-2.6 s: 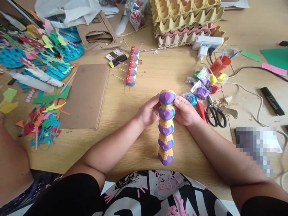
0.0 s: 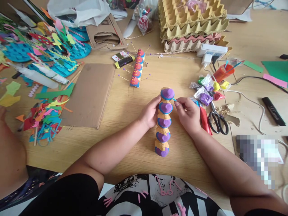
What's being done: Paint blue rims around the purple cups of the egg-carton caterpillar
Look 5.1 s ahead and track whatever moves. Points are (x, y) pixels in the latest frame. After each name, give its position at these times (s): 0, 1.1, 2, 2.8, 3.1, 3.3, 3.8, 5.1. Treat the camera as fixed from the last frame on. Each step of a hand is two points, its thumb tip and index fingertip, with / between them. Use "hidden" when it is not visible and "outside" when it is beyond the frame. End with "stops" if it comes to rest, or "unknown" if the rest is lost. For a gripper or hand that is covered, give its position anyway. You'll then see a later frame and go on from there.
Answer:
left hand: (162, 92)/(164, 99) (165, 92)/(167, 100) (165, 94)/(166, 101) (164, 96)/(166, 100) (161, 95)/(164, 99) (157, 92)/(164, 99) (155, 90)/(165, 97) (160, 91)/(166, 98)

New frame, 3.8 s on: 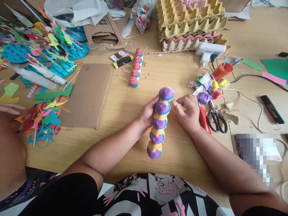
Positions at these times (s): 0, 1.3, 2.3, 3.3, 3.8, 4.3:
left hand: (154, 90)/(164, 96) (158, 91)/(165, 97) (161, 92)/(166, 101) (163, 94)/(165, 100) stops

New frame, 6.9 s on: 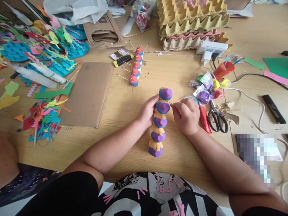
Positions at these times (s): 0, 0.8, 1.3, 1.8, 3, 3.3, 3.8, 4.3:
thin blue craft tool: (171, 104) (178, 102) (178, 104) (179, 103) (183, 102) (184, 102) (184, 102) (178, 104)
left hand: (160, 91)/(161, 99) (158, 90)/(161, 98) (159, 90)/(164, 99) (159, 91)/(163, 99) (157, 88)/(164, 101) (161, 89)/(164, 104) (164, 92)/(165, 105) (163, 92)/(165, 101)
right hand: (172, 104)/(172, 108) (173, 101)/(178, 104) (171, 102)/(178, 107) (171, 102)/(179, 106) (176, 101)/(180, 105) (177, 100)/(180, 104) (178, 100)/(181, 104) (171, 102)/(178, 107)

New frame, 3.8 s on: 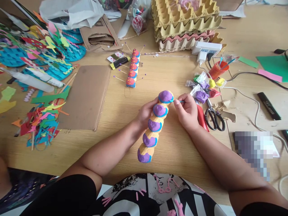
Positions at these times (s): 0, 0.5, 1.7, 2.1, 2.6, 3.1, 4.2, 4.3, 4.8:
purple and blue egg-carton caterpillar: (155, 126) (158, 125) (161, 126) (160, 126) (161, 127) stops
thin blue craft tool: (180, 101) (174, 104) (176, 104) (175, 104) (177, 102) (176, 103) stops
left hand: (160, 92)/(162, 106) (159, 93)/(162, 101) (162, 94)/(162, 101) (162, 95)/(162, 101) (161, 96)/(162, 101) (162, 98)/(164, 102) stops
right hand: (174, 100)/(178, 104) (167, 102)/(175, 107) (165, 104)/(175, 107) (166, 104)/(174, 107) (170, 101)/(176, 104) (166, 102)/(174, 103) (169, 101)/(176, 105) stops

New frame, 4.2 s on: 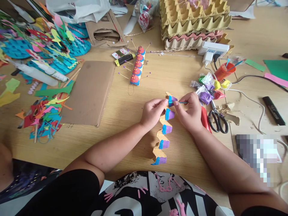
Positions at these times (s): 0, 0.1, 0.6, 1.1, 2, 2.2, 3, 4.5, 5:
purple and blue egg-carton caterpillar: (165, 129) (165, 129) (164, 128) (164, 129) (158, 131) (158, 131) (159, 131) (158, 125) (157, 125)
left hand: (170, 98)/(168, 107) (169, 98)/(166, 107) (169, 98)/(166, 106) (170, 99)/(168, 107) (177, 103)/(172, 110) (177, 103)/(173, 110) (177, 103)/(172, 110) (167, 92)/(166, 104) (163, 89)/(166, 103)
right hand: (174, 101)/(180, 105) (174, 102)/(180, 105) (173, 103)/(180, 107) (174, 102)/(180, 106) (178, 99)/(185, 102) (178, 100)/(186, 103) (179, 98)/(186, 103) (178, 100)/(181, 104) (175, 103)/(181, 105)

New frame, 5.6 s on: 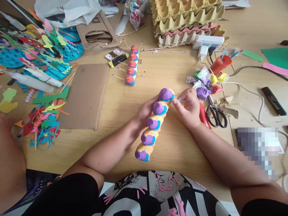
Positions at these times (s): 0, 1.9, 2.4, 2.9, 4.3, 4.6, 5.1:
thin blue craft tool: (179, 100) (177, 96) (175, 98) (173, 100) (172, 104) stops
left hand: (157, 88)/(163, 101) (149, 90)/(160, 95) unknown
right hand: (170, 99)/(177, 103) (180, 94)/(179, 101) (175, 97)/(176, 102) (176, 96)/(174, 102) (164, 105)/(170, 107) (165, 105)/(170, 107) (166, 103)/(171, 106)

